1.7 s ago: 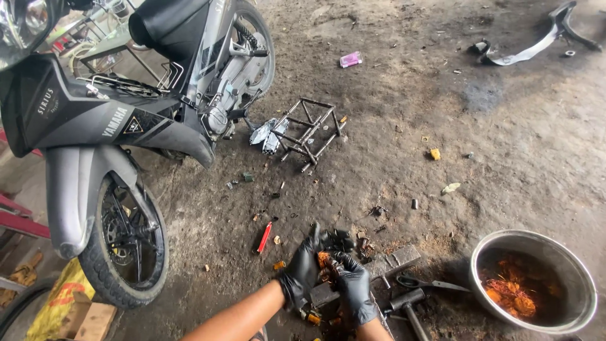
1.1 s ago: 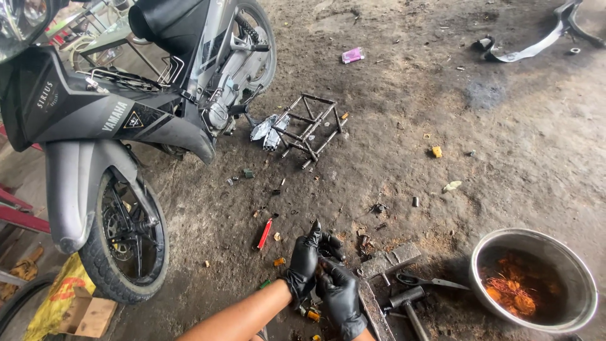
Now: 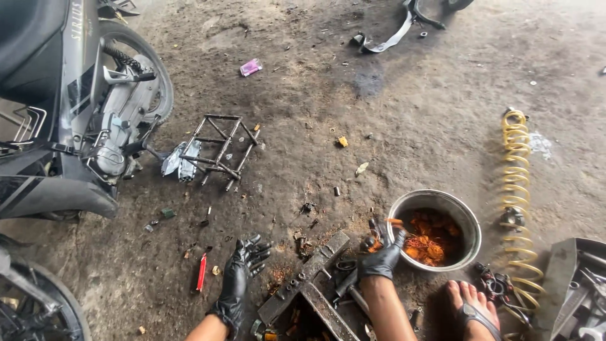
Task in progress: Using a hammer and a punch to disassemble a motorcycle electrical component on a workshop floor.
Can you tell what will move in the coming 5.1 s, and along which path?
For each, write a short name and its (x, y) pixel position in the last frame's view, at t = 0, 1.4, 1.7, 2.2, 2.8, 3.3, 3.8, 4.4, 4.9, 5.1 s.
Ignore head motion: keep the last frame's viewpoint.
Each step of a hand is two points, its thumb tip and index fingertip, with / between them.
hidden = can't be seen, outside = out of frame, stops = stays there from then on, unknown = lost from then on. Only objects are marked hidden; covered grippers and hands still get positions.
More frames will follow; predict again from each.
copper-wound coil piece: (372, 244) (283, 266) (286, 263) (286, 266) (287, 261) (286, 265) (273, 263) (271, 261) (274, 279) (274, 284)
left hand: (239, 242)/(262, 237) (267, 266)/(276, 258) (278, 274)/(280, 259) (285, 274)/(284, 259) (273, 259)/(284, 263) (280, 267)/(282, 259) (277, 266)/(278, 254) (274, 264)/(271, 252) (285, 273)/(276, 262) (289, 281)/(280, 268)
right hand: (398, 226)/(381, 225) (294, 257)/(289, 248) (297, 250)/(294, 240) (298, 250)/(291, 247) (301, 259)/(295, 250) (297, 259)/(291, 251) (288, 263)/(286, 256) (289, 263)/(286, 252) (290, 269)/(287, 254) (290, 271)/(288, 256)

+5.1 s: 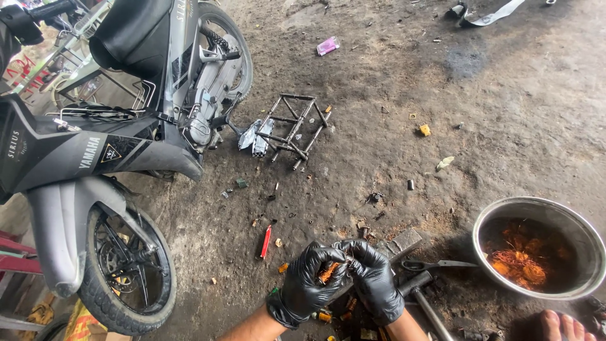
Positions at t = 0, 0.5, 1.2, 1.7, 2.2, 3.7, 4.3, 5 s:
copper-wound coil piece: (329, 271) (332, 259) (325, 258) (331, 250) (327, 252) (324, 251) (387, 249) (380, 261)
left hand: (346, 272)/(339, 258) (341, 263)/(336, 242) (327, 259)/(330, 243) (321, 239)/(324, 231) (319, 239)/(327, 240) (307, 229)/(323, 232) (332, 239)/(333, 233) (348, 283)/(359, 268)
right hand: (346, 262)/(345, 246) (349, 259)/(350, 244) (342, 261)/(339, 248) (345, 254)/(350, 243) (333, 268)/(340, 253) (345, 251)/(347, 231) (398, 246)/(396, 240) (389, 255)/(388, 251)

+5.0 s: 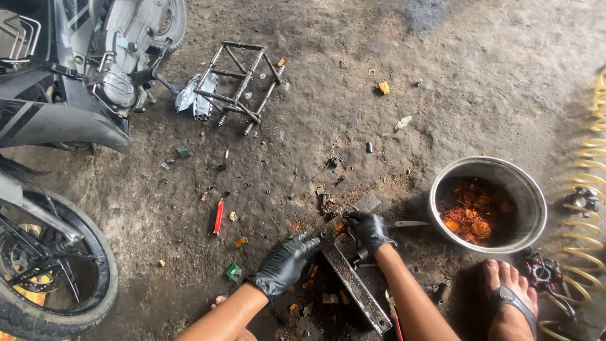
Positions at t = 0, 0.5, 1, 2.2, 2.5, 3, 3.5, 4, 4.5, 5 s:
metal-handled hammer: (365, 260) (365, 260) (369, 254) (400, 203) (399, 197) (401, 204) (403, 208) (399, 203) (376, 208) (370, 214)
small steel punch: hidden hidden hidden hidden hidden hidden hidden (300, 205) (311, 221) (322, 216)
left hand: (307, 257)/(318, 241) (339, 264)/(332, 272) (364, 262)/(364, 261) (343, 231)/(332, 219) (333, 223)/(331, 216) (323, 226)/(329, 219) (339, 230)/(331, 214) (301, 218)/(302, 206) (304, 213)/(305, 205) (318, 219)/(318, 214)
right hand: (348, 219)/(346, 214) (385, 233)/(388, 231) (375, 260)/(382, 252) (423, 257)/(427, 257) (417, 259)/(419, 259) (416, 264)/(418, 261) (419, 267)/(422, 262) (417, 263)/(420, 261) (412, 266)/(408, 256) (407, 271)/(407, 265)

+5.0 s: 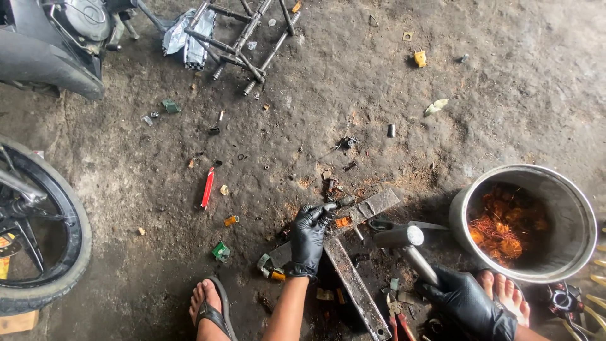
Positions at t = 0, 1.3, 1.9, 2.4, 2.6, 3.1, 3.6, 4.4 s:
metal-handled hammer: (418, 260) (397, 237) (368, 228) (368, 228) (367, 225) (383, 223) (369, 228) (365, 224)
small steel punch: (331, 211) (346, 212) hidden hidden hidden (342, 208) hidden hidden
left hand: (325, 214)/(326, 208) (342, 219)/(347, 210) (340, 220)/(345, 215) (339, 222)/(345, 215) (339, 220)/(347, 212) (340, 214)/(342, 207) (341, 218)/(346, 208) (342, 221)/(347, 213)
right hand: (420, 287)/(419, 278) (400, 263)/(396, 243) (373, 250)/(375, 236) (375, 249)/(370, 221) (372, 248)/(369, 219) (385, 247)/(387, 229) (376, 249)/(378, 233) (370, 243)/(370, 227)

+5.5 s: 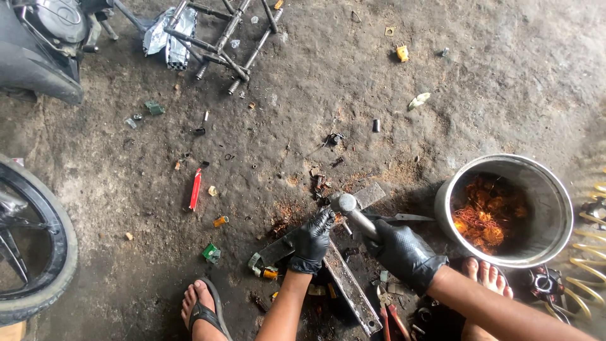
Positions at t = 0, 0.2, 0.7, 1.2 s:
right hand: (366, 241)/(365, 217) (363, 248)/(363, 233) (362, 244)/(360, 220) (363, 245)/(364, 233)

